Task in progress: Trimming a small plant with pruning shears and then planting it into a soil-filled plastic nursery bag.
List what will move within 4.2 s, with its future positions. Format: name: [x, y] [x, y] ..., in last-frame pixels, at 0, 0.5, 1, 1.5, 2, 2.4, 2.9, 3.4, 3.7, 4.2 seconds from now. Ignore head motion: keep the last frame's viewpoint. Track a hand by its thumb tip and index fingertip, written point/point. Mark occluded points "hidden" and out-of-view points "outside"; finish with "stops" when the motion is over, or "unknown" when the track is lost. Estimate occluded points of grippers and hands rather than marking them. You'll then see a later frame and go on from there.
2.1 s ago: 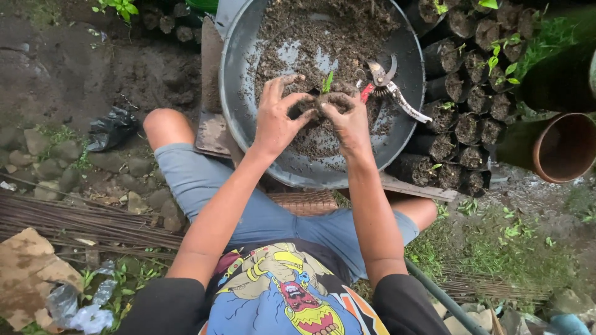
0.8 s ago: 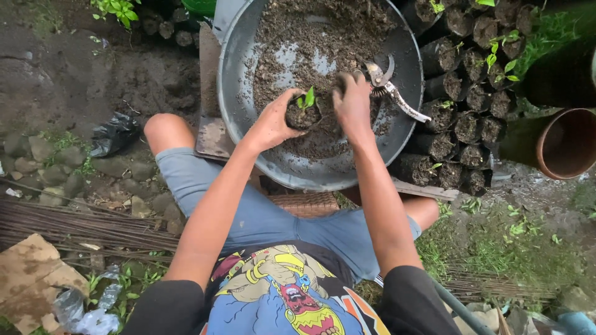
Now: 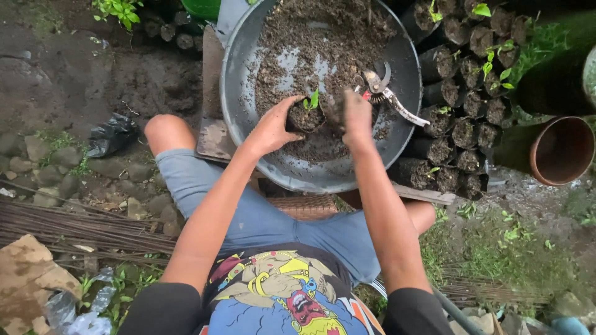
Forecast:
left hand: [301, 137]/[299, 95] [309, 136]/[309, 90] [308, 136]/[307, 92] [307, 131]/[308, 91] [302, 136]/[301, 95] [311, 147]/[288, 101] [321, 132]/[298, 91] [307, 136]/[316, 99] [323, 144]/[305, 88] [327, 133]/[304, 91]
right hand: [340, 91]/[338, 99] [351, 87]/[363, 104] [340, 120]/[355, 97] [309, 131]/[315, 109] [337, 116]/[342, 96] [296, 63]/[300, 46] [330, 124]/[327, 105] [374, 66]/[366, 82] [362, 51]/[339, 66] [378, 62]/[314, 70]

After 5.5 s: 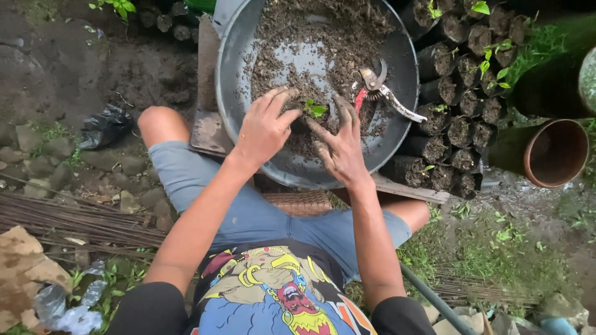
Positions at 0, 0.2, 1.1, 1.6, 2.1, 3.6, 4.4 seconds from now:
black nursery bag with green seedling: [307, 122] [310, 120] [311, 116] [302, 114] [306, 117] [307, 115] [323, 59]
left hand: [286, 121]/[297, 112] [290, 130]/[301, 120] [307, 143]/[305, 87] [303, 133]/[299, 97] [311, 135]/[303, 92] [288, 131]/[299, 98] [307, 84]/[307, 43]
right hand: [318, 149]/[306, 119] [326, 138]/[320, 106] [342, 130]/[337, 123] [313, 144]/[321, 128] [332, 117]/[335, 106] [292, 137]/[320, 105] [319, 81]/[339, 58]

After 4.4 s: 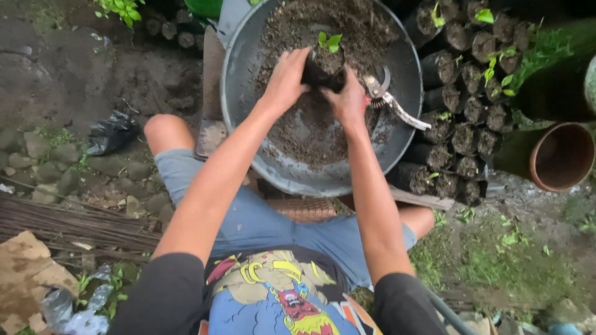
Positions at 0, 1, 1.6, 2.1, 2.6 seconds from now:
left hand: [310, 91]/[309, 51] [325, 109]/[340, 108] [345, 137]/[350, 104] [330, 142]/[329, 136] [317, 170]/[316, 158]
right hand: [322, 88]/[341, 65] [363, 124]/[365, 104] [368, 116]/[350, 105] [356, 135]/[360, 121] [351, 151]/[358, 138]

